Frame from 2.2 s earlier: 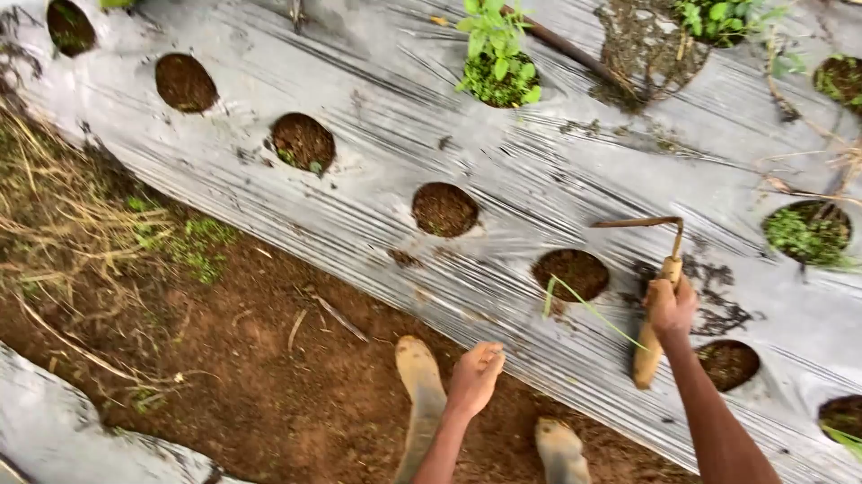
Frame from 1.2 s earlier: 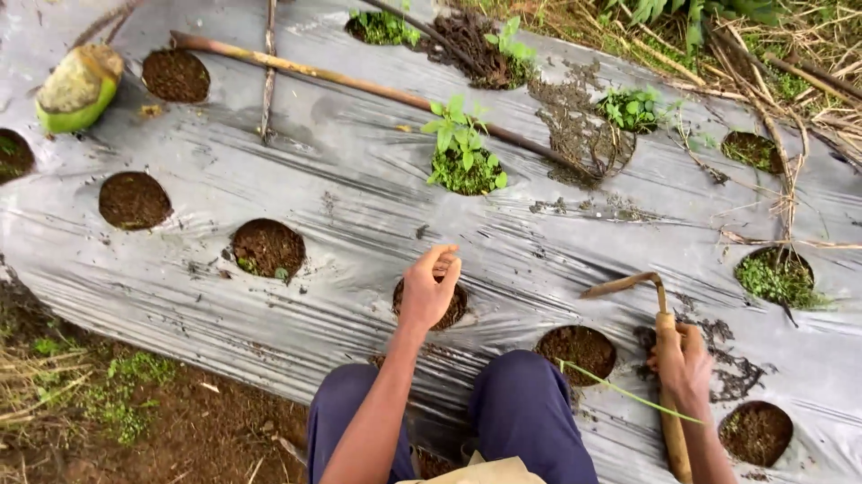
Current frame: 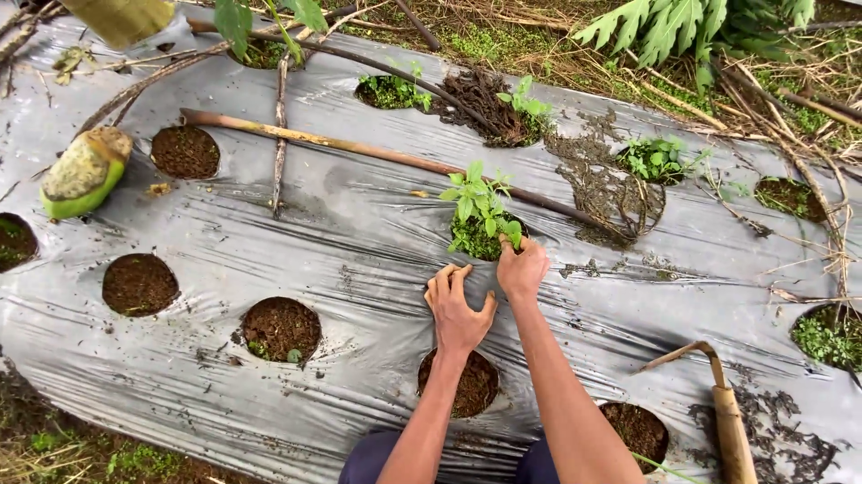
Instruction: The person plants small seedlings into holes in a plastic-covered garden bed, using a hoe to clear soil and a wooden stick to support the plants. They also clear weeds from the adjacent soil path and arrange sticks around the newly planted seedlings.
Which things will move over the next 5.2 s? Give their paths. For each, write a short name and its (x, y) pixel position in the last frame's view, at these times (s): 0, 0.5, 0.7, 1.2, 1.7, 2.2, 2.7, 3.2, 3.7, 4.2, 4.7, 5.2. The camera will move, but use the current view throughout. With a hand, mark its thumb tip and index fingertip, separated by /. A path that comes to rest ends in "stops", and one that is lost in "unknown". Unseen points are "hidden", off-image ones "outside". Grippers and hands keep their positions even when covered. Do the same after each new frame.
clump of small weeds: (482, 238) (513, 230) (545, 216) (479, 244) (514, 223) (469, 234) (476, 231) (504, 217) (497, 220) (424, 275) (438, 268) (429, 274)
left hand: (488, 297)/(472, 271) (484, 292)/(472, 269) (485, 295)/(472, 269) (486, 294)/(473, 269) (483, 295)/(472, 268) (484, 294)/(472, 273) (483, 294)/(474, 275) (478, 289)/(474, 277) (452, 277)/(448, 255) (412, 284)/(399, 262) (439, 278)/(435, 255) (426, 276)/(409, 257)
right hand: (502, 240)/(506, 247) (519, 215)/(521, 223) (551, 206)/(546, 203) (472, 257)/(478, 237) (507, 215)/(505, 205) (462, 248)/(472, 219) (471, 232)/(470, 224) (495, 208)/(493, 200) (487, 228)/(486, 217) (437, 271)/(419, 250) (452, 245)/(451, 237) (449, 273)/(424, 257)

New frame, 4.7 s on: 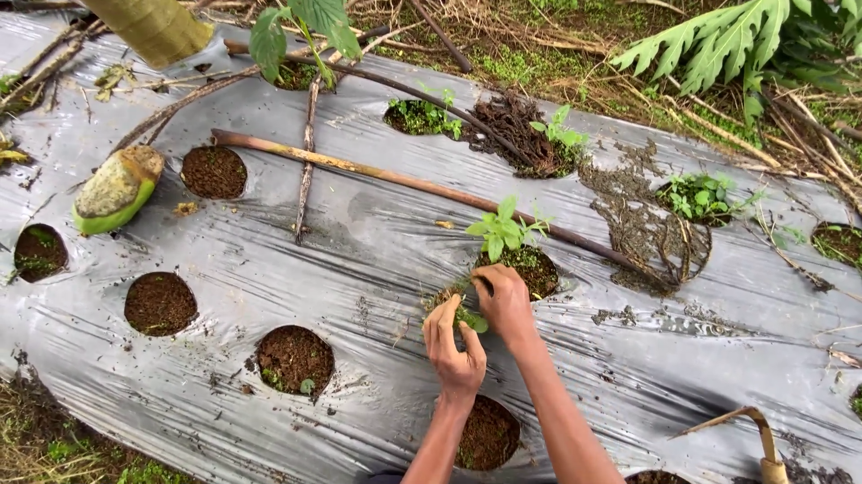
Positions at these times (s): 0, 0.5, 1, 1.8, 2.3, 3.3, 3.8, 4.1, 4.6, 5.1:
clump of small weeds: (458, 305) (447, 314) (452, 311) (437, 308) stops
tall leafy green plant: (501, 229) (501, 229) (501, 229) (494, 227) (484, 226) (494, 250) (482, 263) (471, 281) (436, 314) (383, 344)
left hand: (459, 322)/(456, 298) (445, 319)/(428, 297) (440, 321)/(432, 300) (514, 279)/(509, 255) (506, 270)/(508, 257) (497, 271)/(492, 263) (479, 280)/(481, 287) (477, 293)/(479, 294) (421, 313)/(429, 299) (439, 389)/(413, 367)
right hand: (474, 281)/(473, 272) (470, 318)/(445, 298) (519, 267)/(527, 240) (526, 261)/(523, 253) (552, 262)/(552, 253) (551, 262)/(551, 254) (572, 290)/(574, 282) (572, 323)/(574, 314) (554, 301)/(582, 278) (498, 301)/(502, 287)

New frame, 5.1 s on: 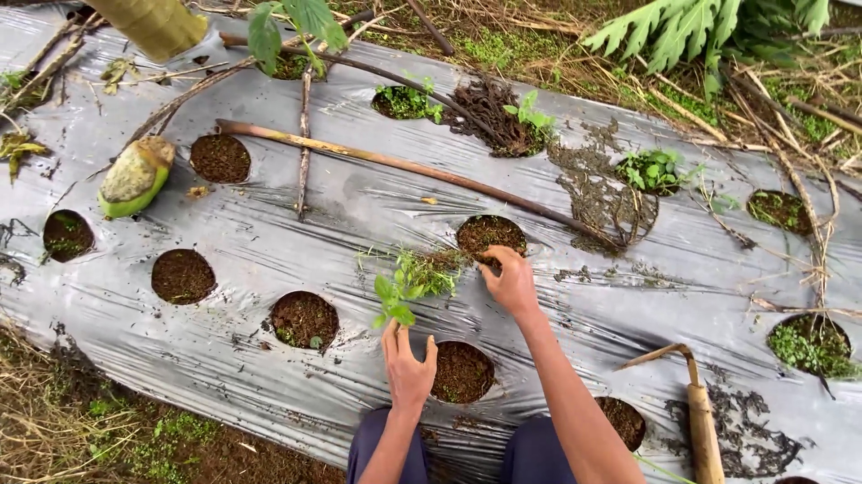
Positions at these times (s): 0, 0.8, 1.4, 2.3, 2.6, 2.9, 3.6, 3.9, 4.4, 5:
long yellow-brown stalk: (424, 169) (424, 169) (424, 169) (424, 169) (428, 176) (459, 210) (432, 306) (433, 314) (432, 324) (422, 324)
left hand: (430, 339)/(408, 322) (445, 323)/(417, 297) (447, 322)/(416, 299) (446, 326)/(417, 306) (446, 325)/(416, 305) (439, 332)/(417, 309) (414, 312)/(406, 298) (421, 330)/(410, 318) (419, 338)/(403, 332) (413, 336)/(394, 340)
right hand: (479, 266)/(482, 255) (436, 295)/(427, 287) (471, 235)/(467, 228) (459, 221)/(457, 211) (480, 199)/(480, 186) (502, 227)/(496, 214) (515, 323)/(507, 305) (449, 329)/(454, 304) (444, 339)/(449, 319) (430, 337)/(439, 316)

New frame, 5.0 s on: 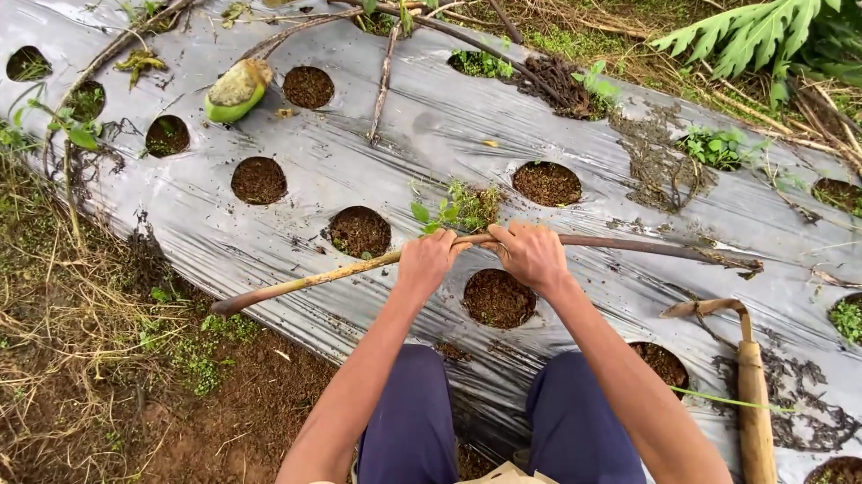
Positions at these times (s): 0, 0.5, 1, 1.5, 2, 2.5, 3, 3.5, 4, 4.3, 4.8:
long yellow-brown stalk: (475, 238) (453, 207) (464, 173) (450, 214) (436, 262) (419, 294) (436, 269) (435, 267) (440, 254) (458, 241) (454, 252)
left hand: (467, 245)/(448, 248) (450, 211)/(444, 216) (452, 231)/(418, 179) (479, 274)/(427, 194) (433, 286)/(450, 245) (431, 294)/(440, 288) (447, 281)/(428, 259) (435, 271)/(422, 260) (438, 257)/(424, 245) (439, 269)/(424, 254) (443, 255)/(432, 241)
right hand: (484, 246)/(493, 233) (461, 216)/(477, 203) (473, 144)/(484, 141) (475, 144)/(477, 140) (499, 230)/(536, 202) (442, 306)/(445, 267) (454, 277)/(463, 256) (450, 277)/(460, 257) (452, 264)/(467, 246) (467, 246)/(485, 236) (464, 247)/(470, 232)

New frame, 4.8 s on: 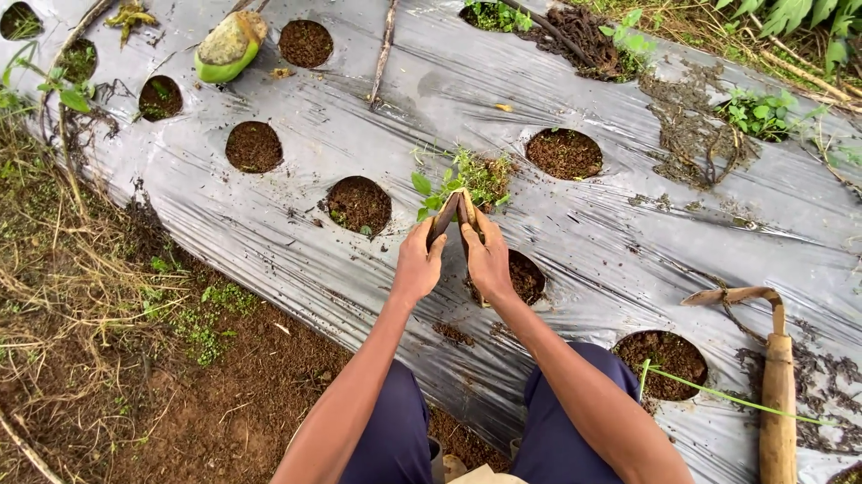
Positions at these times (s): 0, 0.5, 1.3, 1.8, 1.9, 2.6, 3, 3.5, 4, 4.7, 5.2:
long yellow-brown stalk: (455, 229) (461, 234) (446, 237) (410, 211) (411, 205) (489, 189) (483, 190) (468, 219) (434, 241) (478, 275) (574, 329)
clump of small weeds: (483, 177) (483, 177) (483, 177) (483, 177) (483, 177) hidden hidden (485, 209) (451, 229) (506, 277) (598, 331)
tall leafy green plant: (431, 191) (431, 191) (431, 191) (431, 191) (431, 191) hidden hidden (463, 263) (437, 287) (471, 328) (546, 371)
left hand: (443, 231)/(433, 216) (465, 220)/(449, 205) (471, 247)/(427, 212) (434, 221)/(390, 188) (433, 216)/(392, 181) (506, 196)/(486, 157) (499, 200)/(483, 169) (491, 218)/(471, 200) (455, 233)/(445, 227) (504, 263)/(486, 255) (613, 336)/(598, 302)
right hand: (465, 223)/(474, 207) (462, 217)/(467, 198) (443, 221)/(445, 200) (492, 203)/(501, 180) (494, 203)/(508, 178) (509, 204)/(500, 193) (528, 190)/(528, 179) (534, 189)/(527, 179) (492, 230)/(485, 215) (533, 276)/(528, 254) (793, 401)/(808, 391)

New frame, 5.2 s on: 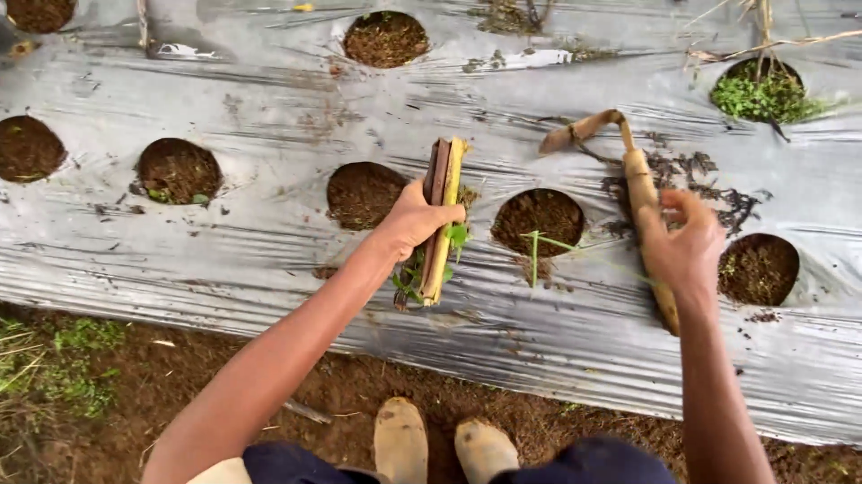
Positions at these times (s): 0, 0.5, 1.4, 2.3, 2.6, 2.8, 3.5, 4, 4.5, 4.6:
small hoe with wooden handle: (644, 204) (627, 172) (303, 299) (346, 315) (347, 349) (343, 368) (319, 397) (295, 449) outside outside
long yellow-brown stalk: (435, 222) (387, 286) (246, 446) (232, 397) (241, 393) (232, 398) (204, 421) (207, 448) outside outside
clump of small weeds: (459, 215) (409, 265) hidden hidden hidden hidden hidden hidden hidden hidden
tall leafy green plant: (415, 273) (368, 354) (254, 460) hidden hidden hidden hidden hidden hidden outside
short gray stick: (307, 411) (307, 411) (307, 411) (307, 411) (303, 399) (288, 397) (261, 423) (274, 446) outside outside
left hand: (468, 212)/(453, 186) (412, 281)/(396, 256) (260, 435)/(220, 434) (255, 378)/(207, 392) (254, 384)/(218, 390) (246, 387)/(208, 395) (223, 408)/(183, 431) (228, 435)/(192, 461) outside outside
right hand: (648, 210)/(659, 196) (616, 214)/(644, 198) (282, 365)/(284, 337) (289, 352)/(313, 326) (292, 395)/(317, 362) (295, 409)/(318, 376) (271, 441)/(306, 408) outside/(284, 472) outside outside

